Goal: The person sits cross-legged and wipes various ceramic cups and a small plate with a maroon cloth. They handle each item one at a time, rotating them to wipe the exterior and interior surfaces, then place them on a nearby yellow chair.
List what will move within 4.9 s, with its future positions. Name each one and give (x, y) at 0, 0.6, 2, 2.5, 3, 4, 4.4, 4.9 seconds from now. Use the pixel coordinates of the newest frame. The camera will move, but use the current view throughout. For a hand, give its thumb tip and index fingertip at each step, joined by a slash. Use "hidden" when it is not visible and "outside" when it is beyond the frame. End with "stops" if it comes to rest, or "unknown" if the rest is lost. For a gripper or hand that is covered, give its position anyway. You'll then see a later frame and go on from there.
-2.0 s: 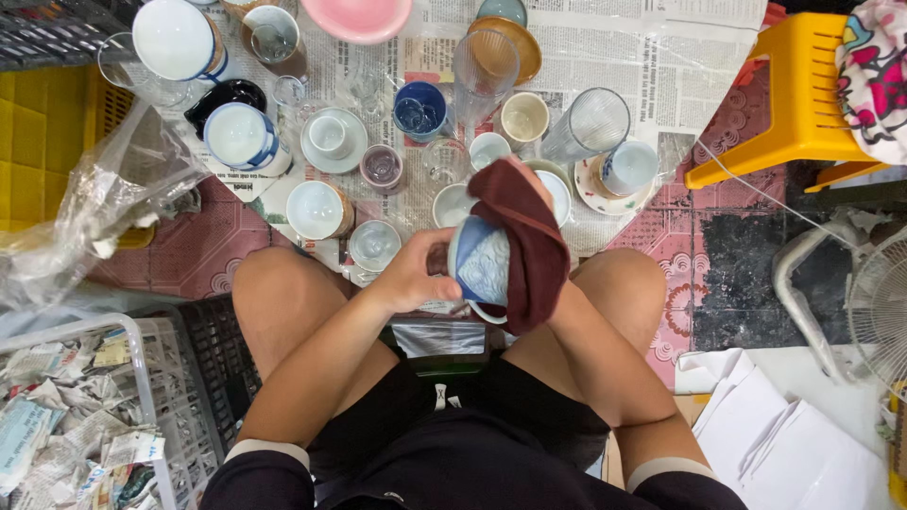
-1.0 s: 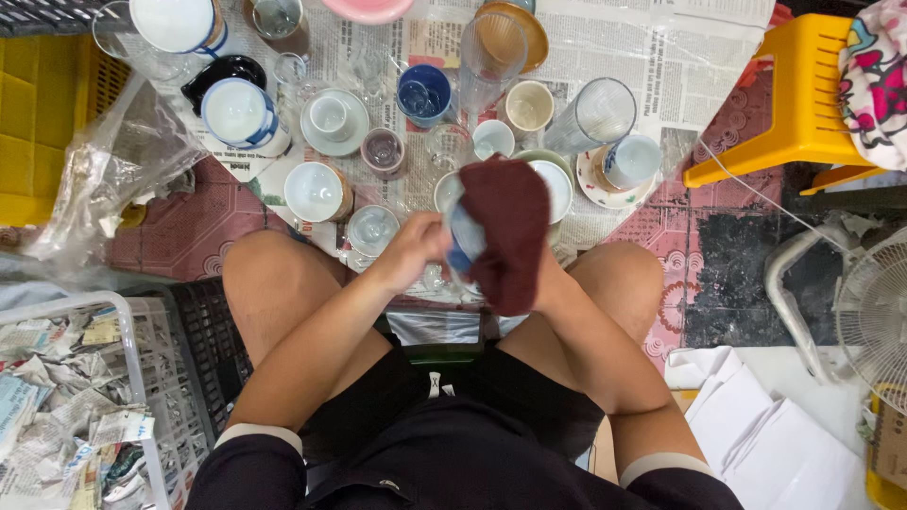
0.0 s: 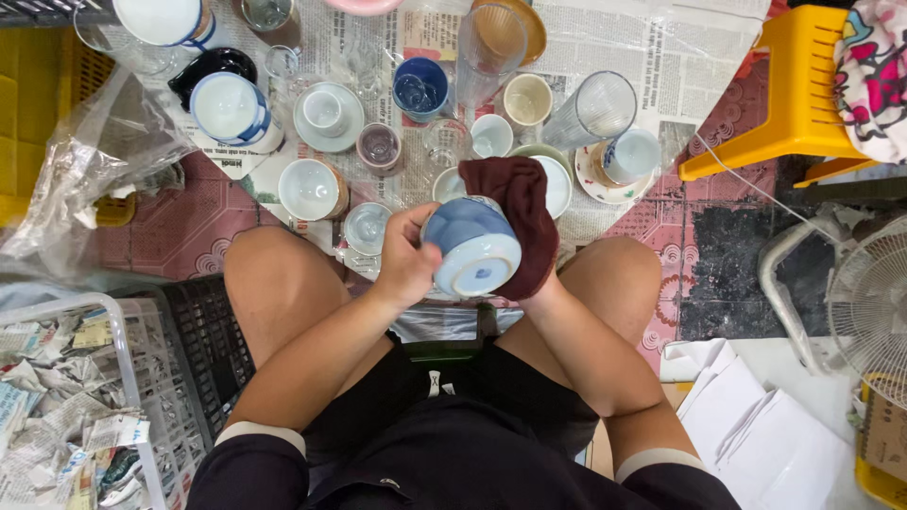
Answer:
light blue ceramic mug: (472, 246) (435, 200) (443, 253) (455, 227) (403, 239) (443, 247) (426, 234) (405, 217)
maroon cloth: (520, 215) (491, 237) (458, 207) (505, 224) (447, 228) (443, 167) (416, 157) (459, 200)
left hand: (432, 251)/(459, 220) (400, 198)/(431, 191) (419, 222)/(447, 215) (417, 210)/(422, 204) (391, 202)/(416, 190) (424, 206)/(441, 198) (365, 179)/(392, 156) (370, 161)/(410, 173)
right hand: (461, 236)/(487, 172) (477, 234)/(491, 169) (477, 213)/(468, 162) (505, 242)/(500, 171) (486, 283)/(494, 189) (440, 224)/(427, 182) (408, 251)/(382, 219) (475, 240)/(455, 189)

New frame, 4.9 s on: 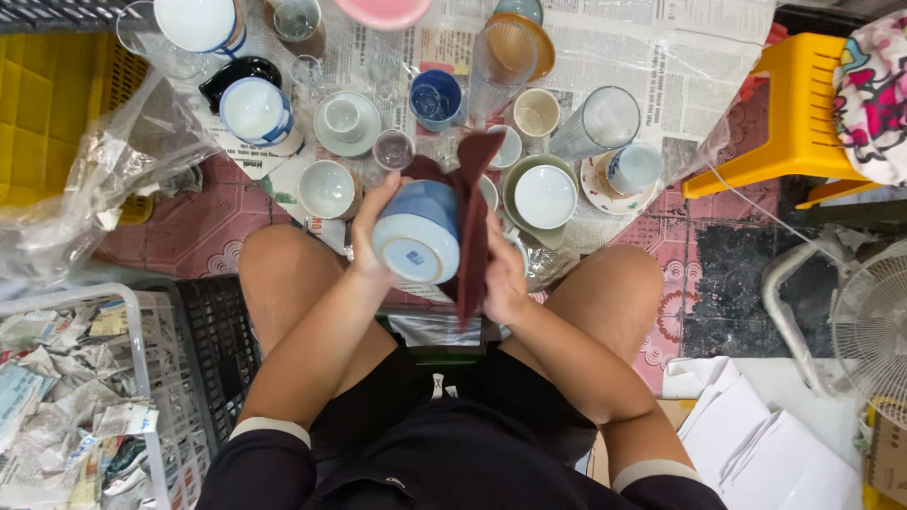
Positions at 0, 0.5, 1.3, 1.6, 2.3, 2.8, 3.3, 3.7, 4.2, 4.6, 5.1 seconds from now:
light blue ceramic mug: (418, 234) (436, 234) (483, 199) (485, 207) (442, 253) (488, 222) (850, 35) outside outside outside outside
maroon cloth: (471, 220) (463, 265) (511, 213) (513, 216) (532, 264) (555, 269) (768, 148) (731, 64) (705, 61) (730, 75) (666, 189)
white teacup with blue floral pattern: (635, 167) (635, 167) (635, 167) (635, 167) (635, 167) (635, 167) (635, 167) (635, 167) (635, 167) (635, 167) (825, 59)
left hand: (388, 178)/(424, 192) (377, 166)/(411, 178) (470, 258)/(455, 159) (470, 257)/(475, 186) (395, 209)/(461, 217) (461, 166)/(513, 223) (643, 206)/(660, 232) (637, 191)/(653, 208) (606, 204)/(619, 233) (606, 205)/(614, 230) (604, 242)/(610, 262)
right hand: (485, 259)/(467, 210) (462, 272)/(466, 231) (499, 238)/(487, 236) (515, 235)/(493, 219) (570, 235)/(531, 214) (547, 236)/(547, 245) (863, 87)/(821, 114) outside/(756, 14) outside outside/(769, 5) (668, 131)/(669, 158)

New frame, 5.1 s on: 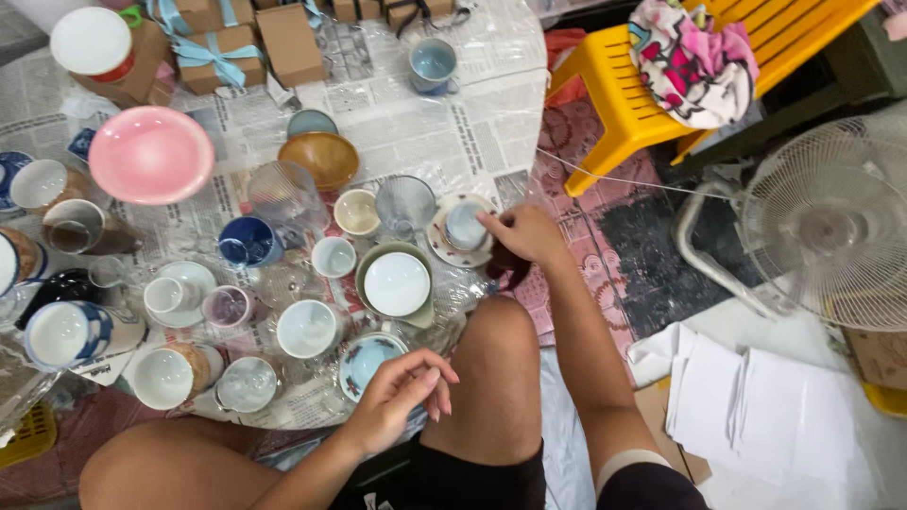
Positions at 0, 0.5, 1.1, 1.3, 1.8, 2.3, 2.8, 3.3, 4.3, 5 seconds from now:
maroon cloth: (507, 264) (488, 262) (369, 469) (333, 454) (243, 460) (328, 423) (321, 443) (316, 418) (346, 411) (261, 469)
white teacup with blue floral pattern: (468, 225) (458, 215) (317, 382) (269, 393) (280, 380) (328, 423) (307, 428) (303, 392) (286, 389) (308, 375)
left hand: (432, 373)/(451, 382) (403, 385)/(421, 385) (285, 491)/(289, 357) (163, 458)/(271, 371) (225, 435)/(298, 380) (294, 411)/(317, 413) (235, 479)/(289, 422) (206, 453)/(285, 386) (220, 462)/(260, 374) (276, 432)/(314, 370)
right hand: (481, 219)/(501, 233) (474, 217)/(486, 226) (325, 422)/(349, 421) (321, 435)/(306, 379) outside/(263, 457) (356, 473)/(318, 467) (336, 479)/(326, 465) (328, 452)/(311, 438) (402, 439)/(351, 362) (286, 492)/(281, 440)

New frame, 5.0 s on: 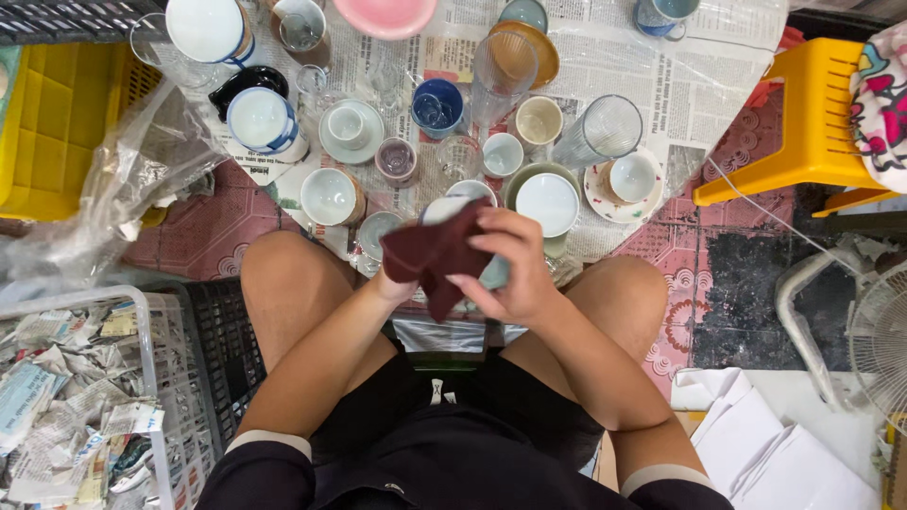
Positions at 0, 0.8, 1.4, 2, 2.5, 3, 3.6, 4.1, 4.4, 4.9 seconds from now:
maroon cloth: (437, 255) (479, 242) (480, 255) (479, 259) (487, 260) (476, 249) (475, 258) (468, 265) (483, 244) (556, 234)
white teacup with blue floral pattern: (445, 215) (445, 229) (463, 227) (460, 235) (461, 237) (453, 227) (459, 225) (456, 228) (461, 224) (470, 255)
left hand: (438, 238)/(466, 207) (451, 270)/(446, 190) (453, 275)/(449, 204) (440, 279)/(445, 212) (441, 281)/(445, 214) (439, 264)/(447, 206) (435, 252)/(449, 209) (431, 235)/(468, 219) (458, 256)/(463, 205) (439, 264)/(479, 220)
right hand: (448, 284)/(465, 236) (484, 248)/(466, 251) (479, 272)/(469, 261) (472, 278)/(463, 261) (476, 278)/(467, 268) (478, 268)/(470, 250) (475, 270)/(469, 250) (472, 278)/(463, 257) (500, 243)/(484, 243) (551, 240)/(536, 213)

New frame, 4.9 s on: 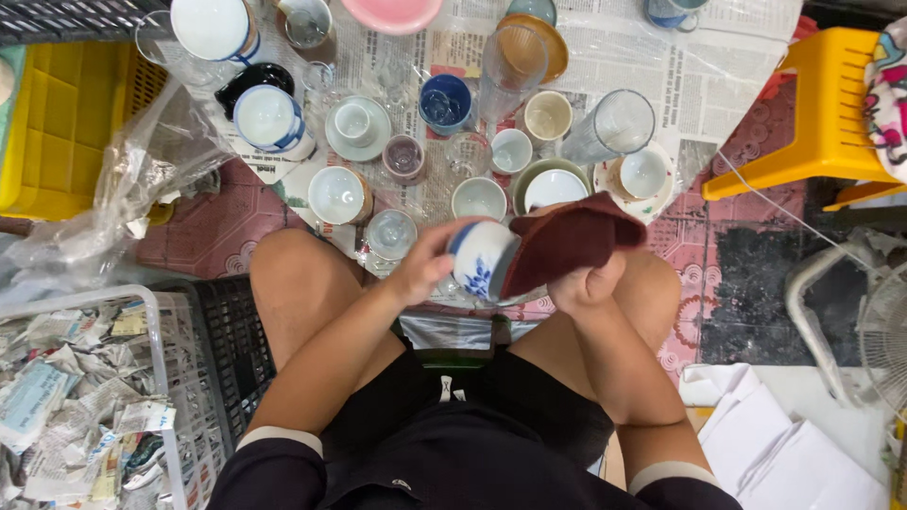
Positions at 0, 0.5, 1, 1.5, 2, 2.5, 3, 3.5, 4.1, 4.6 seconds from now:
maroon cloth: (570, 241) (455, 233) (500, 250) (515, 297) (493, 272) (485, 289) (511, 278) (509, 280) (500, 262) (505, 267)
white teacup with blue floral pattern: (483, 259) (477, 250) (471, 241) (486, 273) (482, 257) (464, 279) (489, 261) (503, 254) (493, 236) (485, 253)
left hand: (453, 267)/(493, 226) (456, 247)/(487, 199) (468, 276)/(487, 210) (485, 305)/(505, 240) (458, 263)/(469, 283) (463, 318)/(482, 254) (484, 304)/(499, 232) (493, 282)/(503, 250) (463, 268)/(485, 219) (473, 287)/(486, 225)
right hand: (565, 247)/(550, 220) (465, 303)/(480, 219) (480, 298)/(472, 269) (529, 280)/(499, 270) (469, 310)/(468, 279) (480, 303)/(479, 301) (518, 285)/(503, 267) (503, 298)/(493, 281) (494, 283)/(480, 266) (499, 272)/(487, 269)

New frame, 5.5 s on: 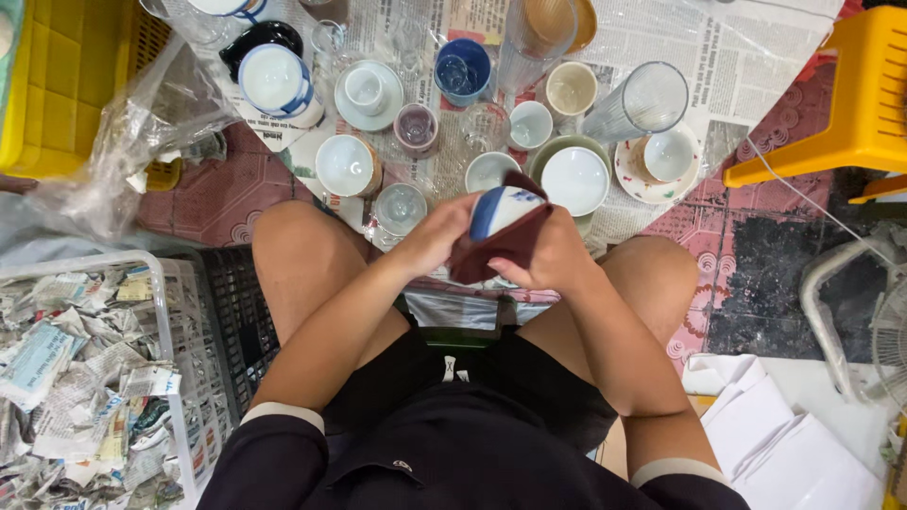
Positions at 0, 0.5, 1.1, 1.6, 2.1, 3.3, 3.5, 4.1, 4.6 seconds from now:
maroon cloth: (502, 241) (505, 245) (492, 257) (519, 244) (513, 256) (439, 226) (444, 200) (501, 199) (576, 232)
white teacup with blue floral pattern: (503, 213) (500, 216) (490, 229) (500, 224) (504, 233) hidden hidden (509, 225) (534, 221)
left hand: (474, 213)/(502, 192) (477, 217)/(502, 190) (462, 213)/(482, 210) (481, 273)/(494, 196) (486, 256)/(508, 210) (461, 238)/(493, 186) (455, 230)/(484, 178) (478, 228)/(488, 168) (493, 270)/(512, 187)
right hand: (493, 261)/(498, 233) (501, 258)/(500, 232) (479, 284)/(469, 249) (512, 259)/(496, 234) (497, 279)/(492, 247) (460, 265)/(445, 216) (473, 266)/(479, 206) (501, 247)/(501, 207) (573, 225)/(571, 218)

